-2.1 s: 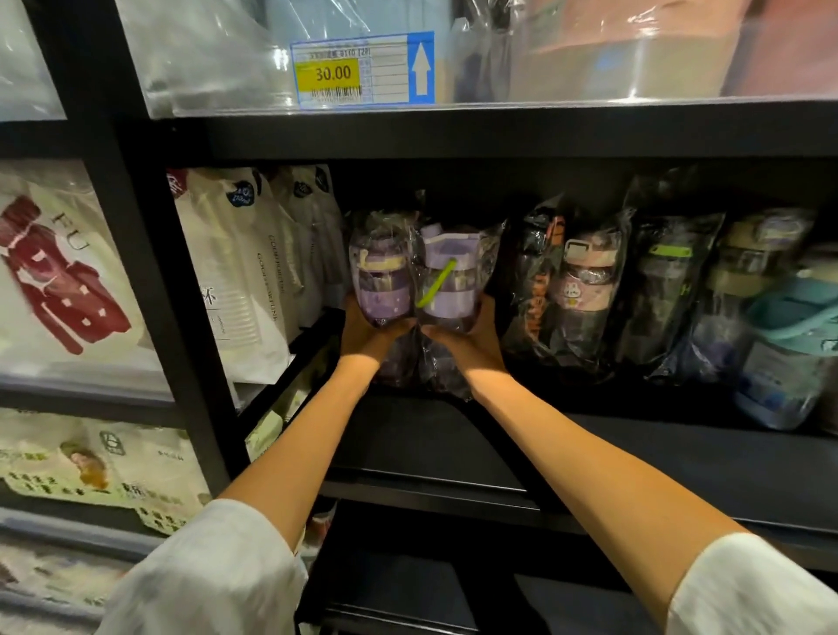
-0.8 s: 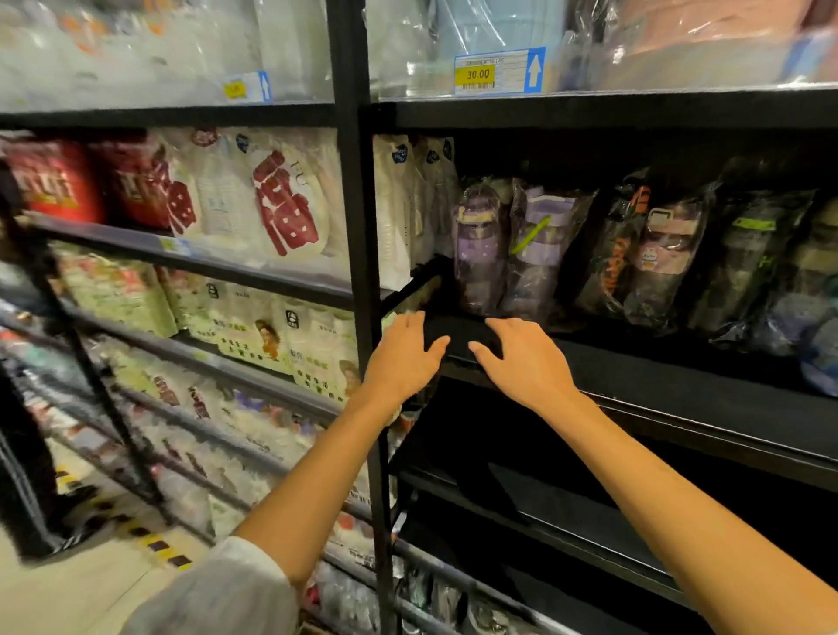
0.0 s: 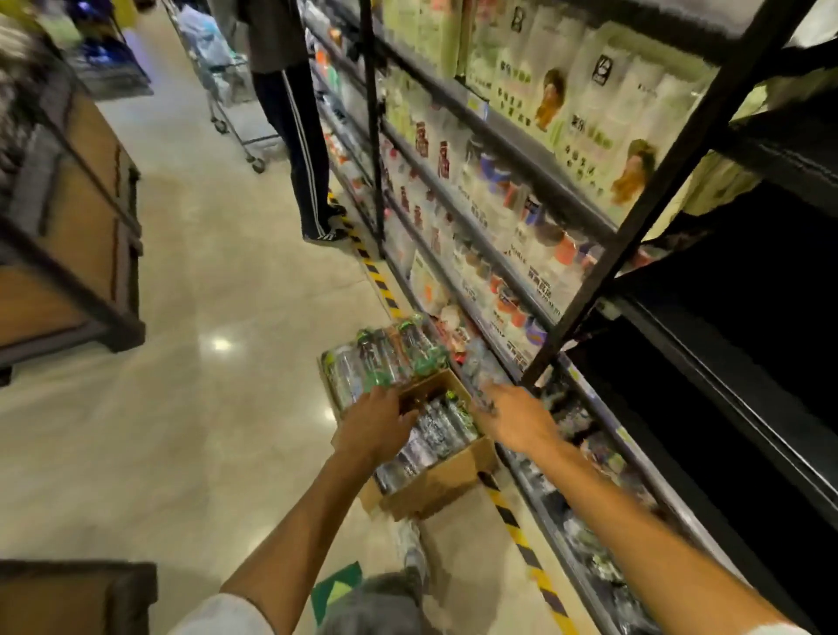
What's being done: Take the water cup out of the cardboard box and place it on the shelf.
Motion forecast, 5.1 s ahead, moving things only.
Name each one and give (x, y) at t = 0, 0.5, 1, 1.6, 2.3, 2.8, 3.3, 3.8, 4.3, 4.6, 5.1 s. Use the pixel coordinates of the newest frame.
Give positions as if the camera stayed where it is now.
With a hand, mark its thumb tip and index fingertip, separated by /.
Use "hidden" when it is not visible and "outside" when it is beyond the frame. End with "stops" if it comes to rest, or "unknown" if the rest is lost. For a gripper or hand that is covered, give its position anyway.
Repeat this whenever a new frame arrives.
pink bottle with lilac band: (420, 449) (420, 449) (420, 449) (408, 439) (410, 439) (410, 436) (414, 354) (441, 264) (572, 254) (769, 308) outside
smoky black bottle: (443, 432) (443, 432) (443, 432) (431, 430) (442, 425) (447, 411) (456, 338) (494, 254) (661, 281) outside outside
left hand: (415, 408)/(398, 400) (377, 408)/(370, 410) (399, 440)/(395, 440) (419, 437)/(402, 444) (426, 432)/(396, 444) (420, 435)/(408, 432) (426, 355)/(414, 347) (445, 265)/(442, 229) (582, 257)/(596, 197) outside outside
right hand: (472, 406)/(479, 395) (429, 394)/(443, 396) (421, 418)/(434, 415) (412, 432)/(432, 414) (429, 422)/(443, 412) (433, 409)/(444, 400) (445, 348)/(452, 329) (465, 239)/(506, 227) (614, 265)/(694, 232) outside unknown

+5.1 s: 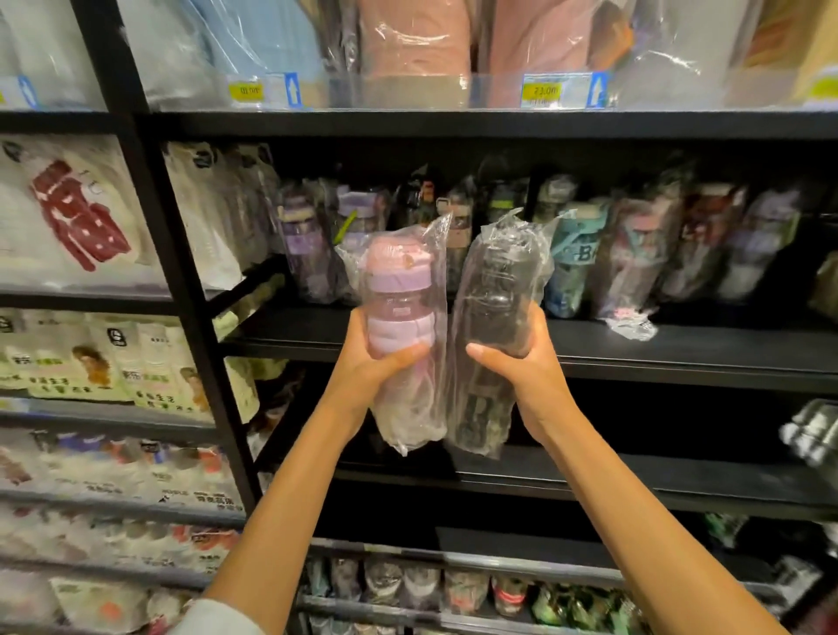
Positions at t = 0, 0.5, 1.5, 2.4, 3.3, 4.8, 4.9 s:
pink bottle with lilac band: (403, 335) (404, 264) (410, 247) stops
smoky black bottle: (494, 335) (471, 262) (459, 241) stops
left hand: (427, 348)/(392, 306) (426, 267)/(394, 243) (428, 253)/(392, 230) (400, 277)/(387, 288) (197, 632)/(168, 631) outside outside
right hand: (464, 345)/(504, 291) (447, 264)/(481, 233) (442, 250)/(472, 218) (462, 273)/(479, 288) (252, 582)/(258, 563) outside outside

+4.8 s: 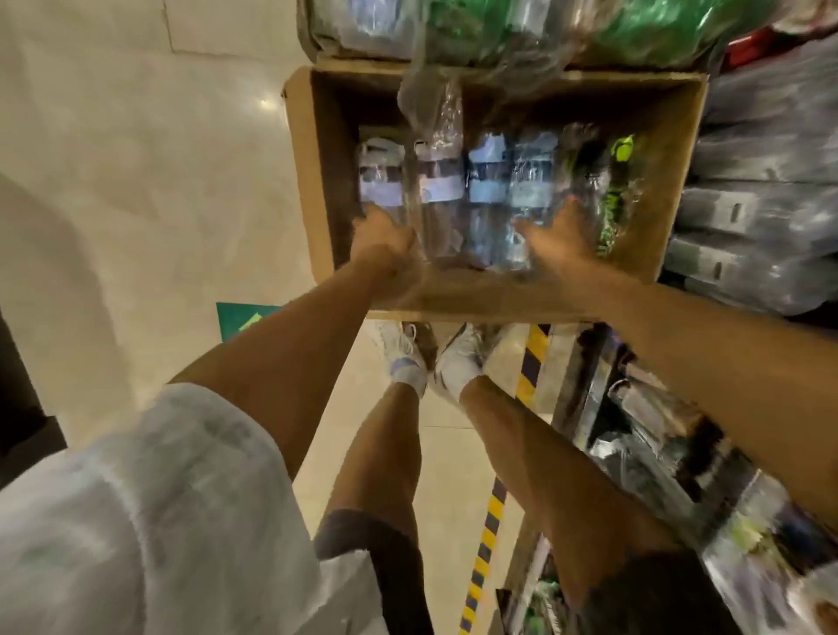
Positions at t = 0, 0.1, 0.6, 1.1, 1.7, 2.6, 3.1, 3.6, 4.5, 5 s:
clear bottle with periwinkle band and pale blue strap: (382, 196) (382, 196) (393, 199) (402, 219) hidden hidden hidden hidden hidden hidden
large gray-blue lettered bottle: (532, 199) (532, 199) (525, 195) (534, 218) hidden hidden hidden hidden hidden hidden
left hand: (411, 224)/(371, 212) (404, 220)/(379, 219) (421, 218)/(376, 200) (428, 242)/(407, 222) unknown
right hand: (517, 216)/(572, 191) (510, 210)/(557, 186) (491, 194)/(552, 169) (516, 219)/(538, 191) unknown

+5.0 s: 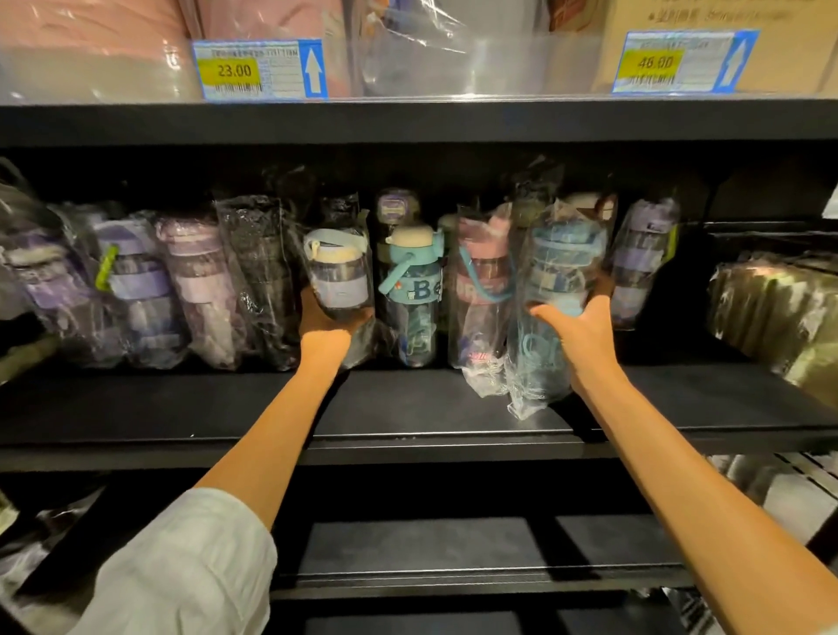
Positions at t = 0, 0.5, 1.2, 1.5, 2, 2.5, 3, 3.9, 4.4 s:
large gray-blue lettered bottle: (553, 308) (549, 291) (545, 281) stops
left hand: (368, 309)/(340, 301) (374, 311)/(326, 282) (346, 339)/(327, 349) (353, 374)/(321, 353) (221, 627)/(181, 585) outside outside outside outside
right hand: (531, 307)/(566, 289) (518, 280)/(556, 264) (511, 292)/(557, 251) (548, 332)/(576, 353) (352, 564)/(350, 493) outside outside outside outside

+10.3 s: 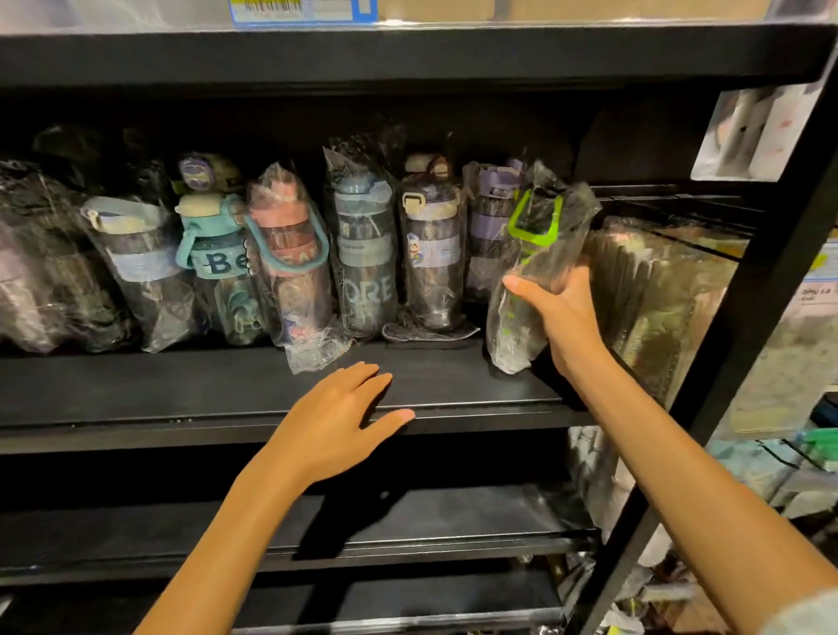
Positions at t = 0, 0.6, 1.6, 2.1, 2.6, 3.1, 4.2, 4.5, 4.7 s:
gray bottle with lime green handle: (530, 272) (502, 249) (494, 252) hidden hidden hidden hidden hidden hidden
left hand: (406, 411)/(391, 365) (401, 421)/(383, 379) (379, 440)/(366, 398) outside outside outside outside outside outside
right hand: (503, 283)/(541, 257) (476, 267)/(516, 240) (444, 411)/(472, 378) outside/(180, 633) outside outside outside outside outside

